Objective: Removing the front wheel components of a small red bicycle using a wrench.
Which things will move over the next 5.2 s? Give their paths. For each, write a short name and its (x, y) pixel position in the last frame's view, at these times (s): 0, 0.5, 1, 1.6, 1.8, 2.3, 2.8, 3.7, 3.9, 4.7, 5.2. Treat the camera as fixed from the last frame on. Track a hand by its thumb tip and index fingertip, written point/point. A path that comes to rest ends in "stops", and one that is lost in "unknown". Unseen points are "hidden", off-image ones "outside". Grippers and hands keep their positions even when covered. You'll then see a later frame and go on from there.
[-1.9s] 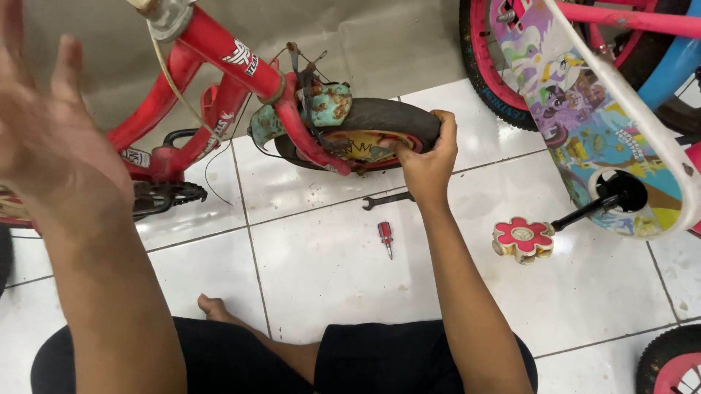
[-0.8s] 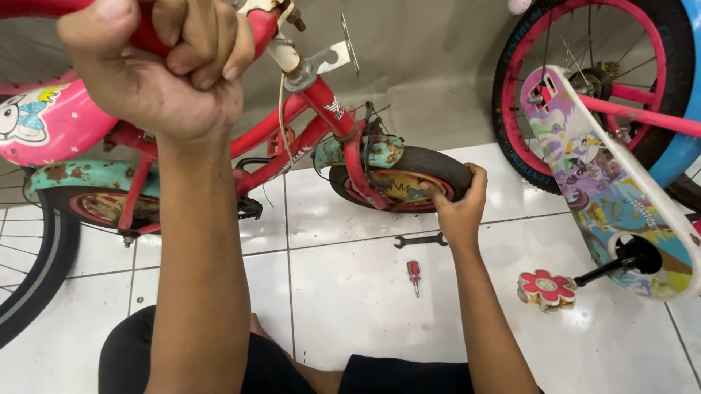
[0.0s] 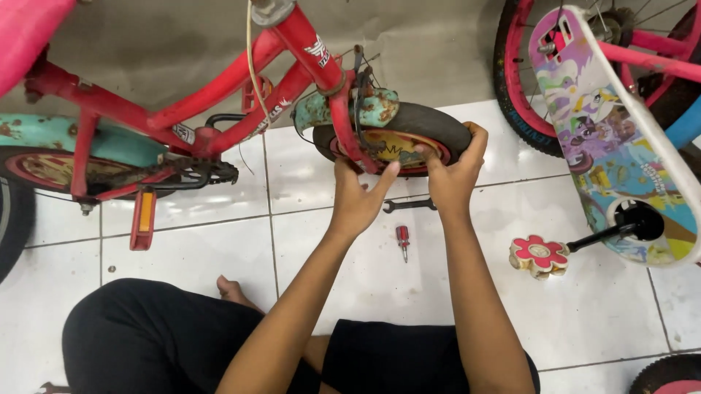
small red bicycle: (290, 93) (283, 87) (269, 105) (269, 100) (268, 98) (270, 96) (270, 96) (284, 98) (277, 101) stops
left hand: (402, 163)/(354, 147) (374, 162)/(370, 154) (366, 174)/(368, 168) (372, 170)/(361, 161) (378, 170)/(363, 161) (377, 168)/(366, 164) (388, 171)/(362, 162) (389, 169)/(371, 160) (389, 173)/(373, 154) (383, 166)/(372, 161) (379, 167)/(373, 161)
right hand: (411, 141)/(456, 127) (412, 147)/(454, 128) (382, 176)/(373, 183) (388, 173)/(384, 169) (392, 179)/(386, 175) (389, 193)/(384, 172) (393, 198)/(386, 178) (410, 214)/(404, 203) (406, 212)/(402, 204) (405, 215)/(405, 211) (405, 195)/(403, 191)

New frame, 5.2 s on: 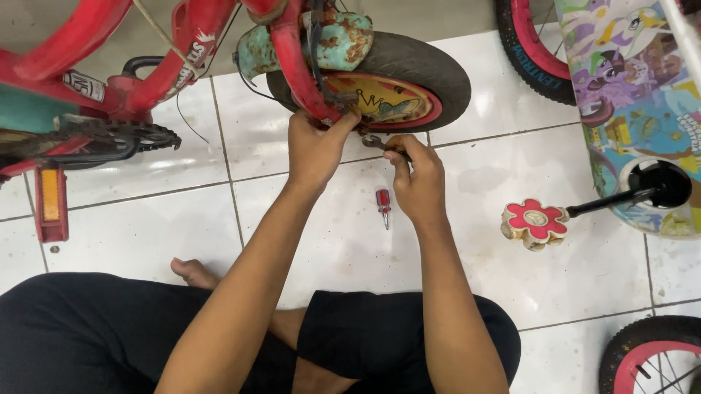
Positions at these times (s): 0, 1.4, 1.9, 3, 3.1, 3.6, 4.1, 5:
dark open-ended wrench: (390, 149) (394, 131) (392, 132) (389, 135) (389, 135) (389, 132) (386, 122) (396, 123)
right hand: (388, 150)/(386, 146) (393, 126)/(382, 139) (392, 131)/(392, 135) (383, 137)/(382, 134) (388, 136)/(386, 136) (393, 131)/(386, 135) (388, 118)/(379, 136) (390, 120)/(386, 124)

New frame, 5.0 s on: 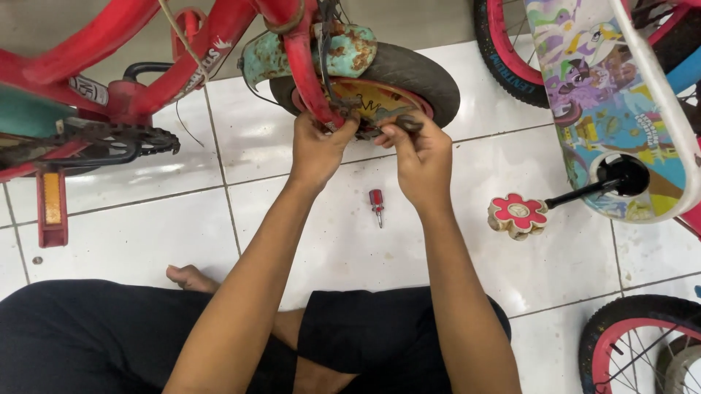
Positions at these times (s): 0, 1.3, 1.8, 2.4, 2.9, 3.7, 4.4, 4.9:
dark open-ended wrench: (392, 125) (393, 163) (390, 164) (389, 151) (390, 148) (390, 144) (402, 145) (392, 143)
left hand: (353, 121)/(350, 115) (363, 125)/(349, 110) (366, 123)/(340, 98) (371, 123)/(339, 99) (373, 123)/(340, 101) (371, 124)/(340, 100) (364, 125)/(343, 99) (366, 127)/(342, 100)
right hand: (387, 122)/(382, 126) (405, 170)/(409, 162) (393, 171)/(402, 162) (395, 155)/(403, 162) (396, 148)/(402, 160) (399, 144)/(392, 147) (423, 148)/(415, 147) (406, 143)/(398, 143)

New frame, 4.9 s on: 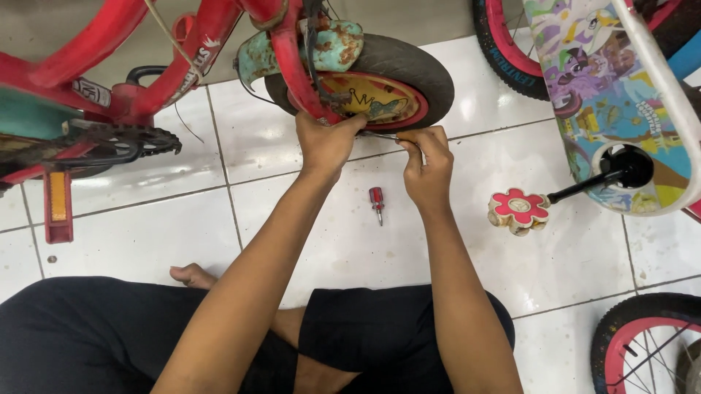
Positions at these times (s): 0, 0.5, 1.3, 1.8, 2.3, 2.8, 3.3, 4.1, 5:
dark open-ended wrench: (390, 137) (384, 123) (393, 135) (370, 191) (383, 158) (372, 140) (370, 130) hidden (375, 139)
right hand: (404, 136)/(395, 137) (385, 117)/(379, 127) (410, 124)/(400, 139) (381, 163)/(375, 165) (380, 164)/(373, 167) (367, 141)/(360, 140) (387, 127)/(377, 134) (376, 123)/(364, 130) (375, 143)/(371, 138)

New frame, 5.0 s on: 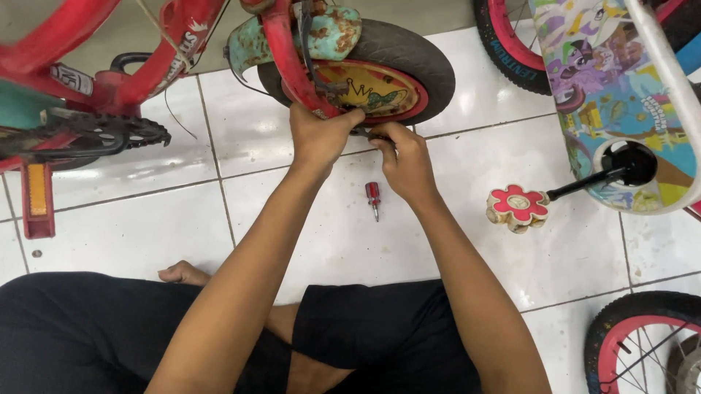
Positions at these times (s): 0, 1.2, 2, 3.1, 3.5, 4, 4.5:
right hand: (375, 139)/(371, 134) (382, 127)/(379, 128) (380, 126)/(374, 125) (374, 131)/(362, 126) (363, 129)/(356, 122) (379, 128)/(371, 124) (381, 132)/(371, 121)

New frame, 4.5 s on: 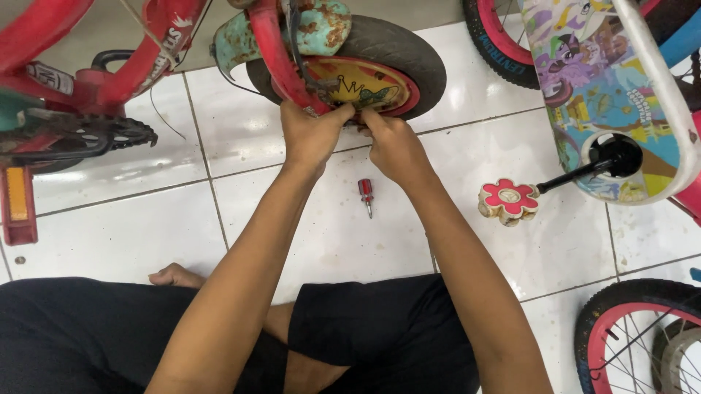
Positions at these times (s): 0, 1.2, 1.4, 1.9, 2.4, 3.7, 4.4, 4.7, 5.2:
small red bicycle: (187, 16) outside outside outside outside stops
dark open-ended wrench: (360, 125) (382, 157) (387, 142) (365, 130) (358, 144) (359, 133) (360, 145) stops
left hand: (353, 110)/(333, 85) (348, 94)/(327, 86) (350, 93)/(329, 86) (349, 101)/(338, 92) (348, 109)/(336, 102) (355, 109)/(345, 97) (346, 108)/(343, 106) (349, 109)/(343, 105) (342, 109)/(341, 103)
right hand: (373, 129)/(363, 118) (377, 168)/(381, 158) (354, 125)/(358, 135) (346, 108)/(341, 140) (347, 118)/(336, 136) (346, 121)/(341, 151) (353, 115)/(345, 140) (349, 116)/(335, 139) (349, 114)/(340, 138)

